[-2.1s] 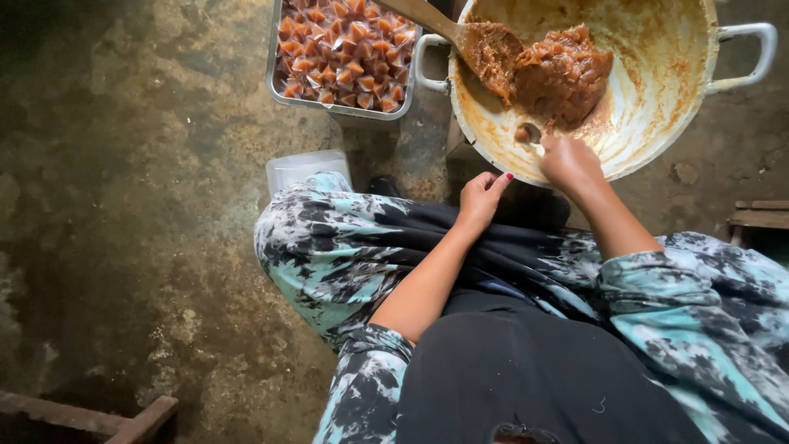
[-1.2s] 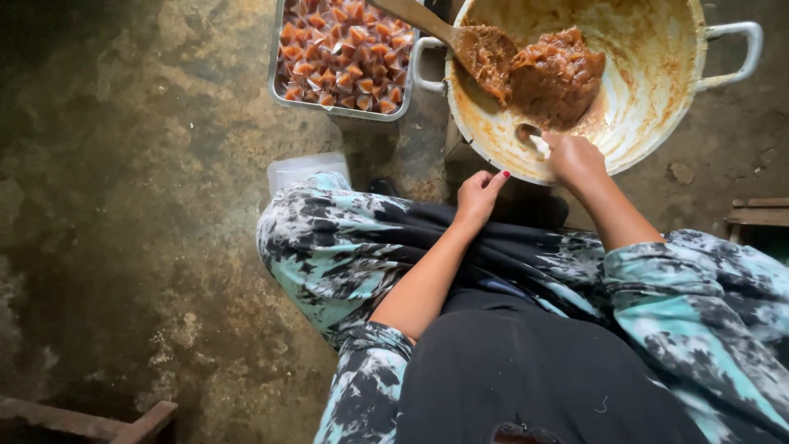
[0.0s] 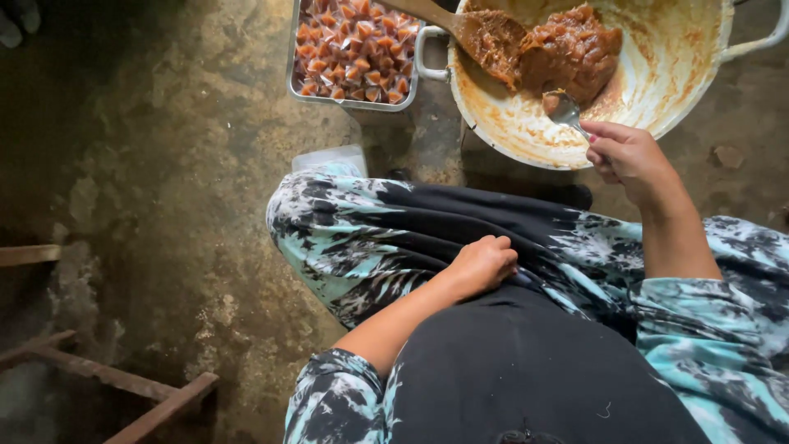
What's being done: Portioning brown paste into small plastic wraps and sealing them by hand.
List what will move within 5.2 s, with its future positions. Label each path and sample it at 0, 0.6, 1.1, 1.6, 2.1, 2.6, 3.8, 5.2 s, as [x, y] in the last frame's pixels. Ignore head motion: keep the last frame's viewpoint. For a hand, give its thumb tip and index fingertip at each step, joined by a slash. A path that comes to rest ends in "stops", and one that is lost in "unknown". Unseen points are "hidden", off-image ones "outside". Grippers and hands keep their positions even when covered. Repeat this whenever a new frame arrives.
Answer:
small metal spoon: [573, 121] [600, 129] [603, 169] [590, 169] [599, 177] [606, 180] [595, 135] [659, 203]
small clear plastic wrap for a paste portion: hidden [520, 185] [529, 155] [551, 144] [560, 144] [558, 153] [531, 159] [551, 180]
left hand: [515, 269]/[505, 267] [501, 192]/[507, 179] [516, 163]/[517, 164] [551, 164]/[543, 117] [558, 165]/[548, 119] [555, 167]/[547, 124] [514, 159]/[514, 135] [550, 202]/[559, 166]
right hand: [593, 145]/[582, 124] [611, 151]/[599, 128] [602, 189]/[603, 152] [590, 185]/[593, 154] [586, 188]/[592, 162] [588, 187]/[595, 166] [602, 140]/[598, 131] [579, 195]/[582, 157]

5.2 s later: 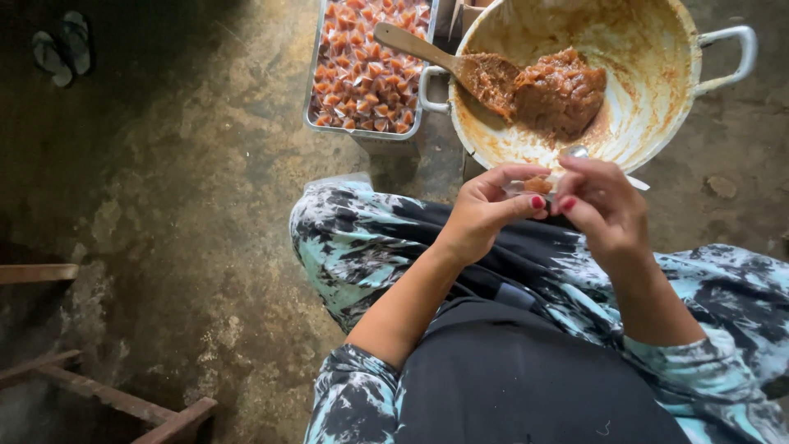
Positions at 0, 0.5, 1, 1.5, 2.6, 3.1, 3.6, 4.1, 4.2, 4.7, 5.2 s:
small clear plastic wrap for a paste portion: [538, 186] [549, 216] [542, 201] [562, 203] [557, 198] [550, 209] [549, 197] [559, 189] [560, 188] [569, 189] [624, 188]
left hand: [538, 205]/[545, 174] [531, 214]/[548, 207] [539, 215]/[551, 185] [551, 220]/[551, 196] [552, 208]/[549, 178] [538, 199]/[547, 191] [532, 178]/[537, 177] [539, 178]/[543, 166] [541, 177]/[545, 165] [553, 189]/[556, 173] [612, 199]/[616, 176]
right hand: [563, 199]/[564, 165] [573, 198]/[571, 194] [581, 231]/[589, 206] [593, 206]/[600, 183] [597, 192]/[562, 156] [570, 200]/[568, 207] [584, 180]/[579, 156] [566, 193]/[569, 170] [566, 193]/[570, 170] [580, 196]/[583, 180] [635, 199]/[637, 185]

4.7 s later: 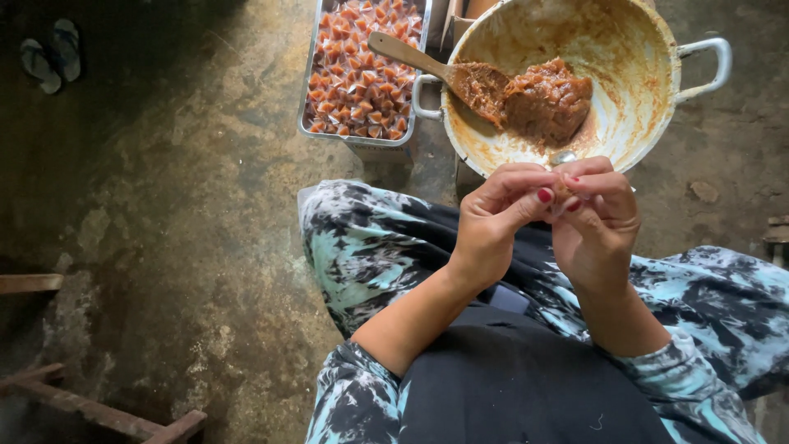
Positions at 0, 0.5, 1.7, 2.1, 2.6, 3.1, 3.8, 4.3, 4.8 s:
small clear plastic wrap for a paste portion: [560, 191] [612, 190] [647, 172] [634, 179] [595, 171] [596, 171] [581, 186] [594, 189] [602, 202]
left hand: [545, 191]/[547, 176] [601, 201]/[605, 179] [635, 173]/[630, 165] [626, 190]/[626, 171] [582, 173]/[589, 160] [580, 184]/[576, 149] [561, 181]/[567, 183] [573, 191]/[575, 183] [593, 211]/[594, 194]
right hand: [571, 199]/[573, 183] [623, 200]/[625, 186] [667, 180]/[665, 183] [646, 186]/[638, 180] [611, 173]/[603, 167] [614, 167]/[613, 161] [602, 173]/[592, 177] [639, 190]/[644, 169] [610, 206]/[613, 202]

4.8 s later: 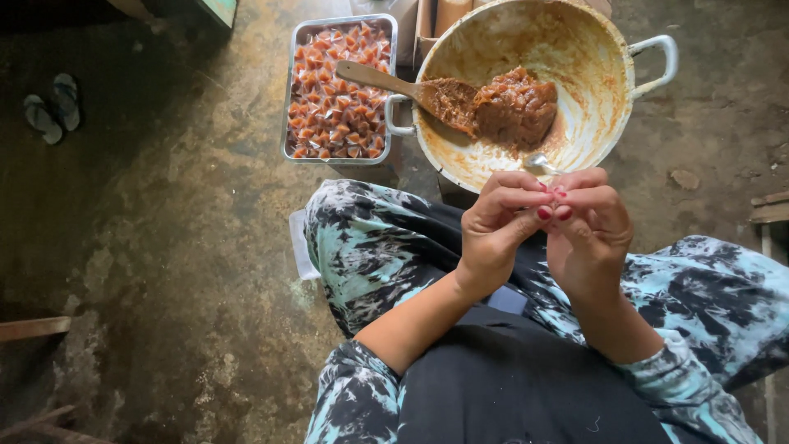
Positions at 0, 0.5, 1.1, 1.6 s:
small clear plastic wrap for a paste portion: [552, 201] [539, 197] [385, 162] [309, 109]
left hand: [545, 210]/[543, 194] [532, 206]/[532, 192] [373, 163]/[371, 154] [314, 100]/[308, 102]
right hand: [561, 204]/[564, 200] [543, 200]/[547, 194] [536, 188]/[538, 172] [569, 200]/[572, 179]

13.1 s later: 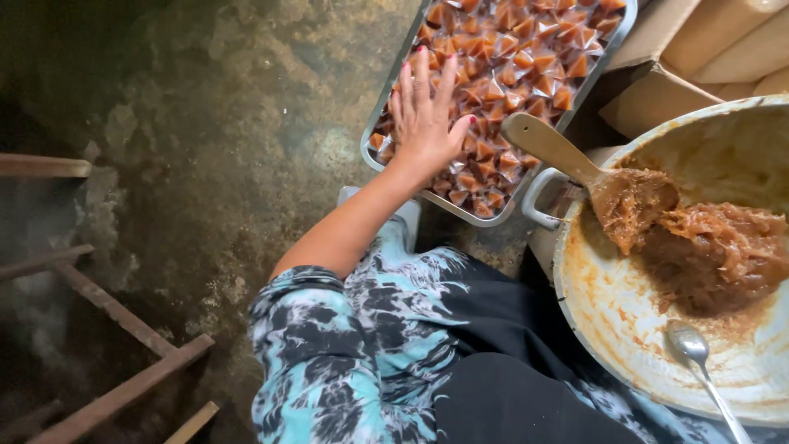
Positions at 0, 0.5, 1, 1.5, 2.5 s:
left hand: [474, 120]/[453, 61] [494, 36]/[523, 20] [430, 151]/[425, 114] [445, 135]/[435, 81] [451, 62]/[464, 27]

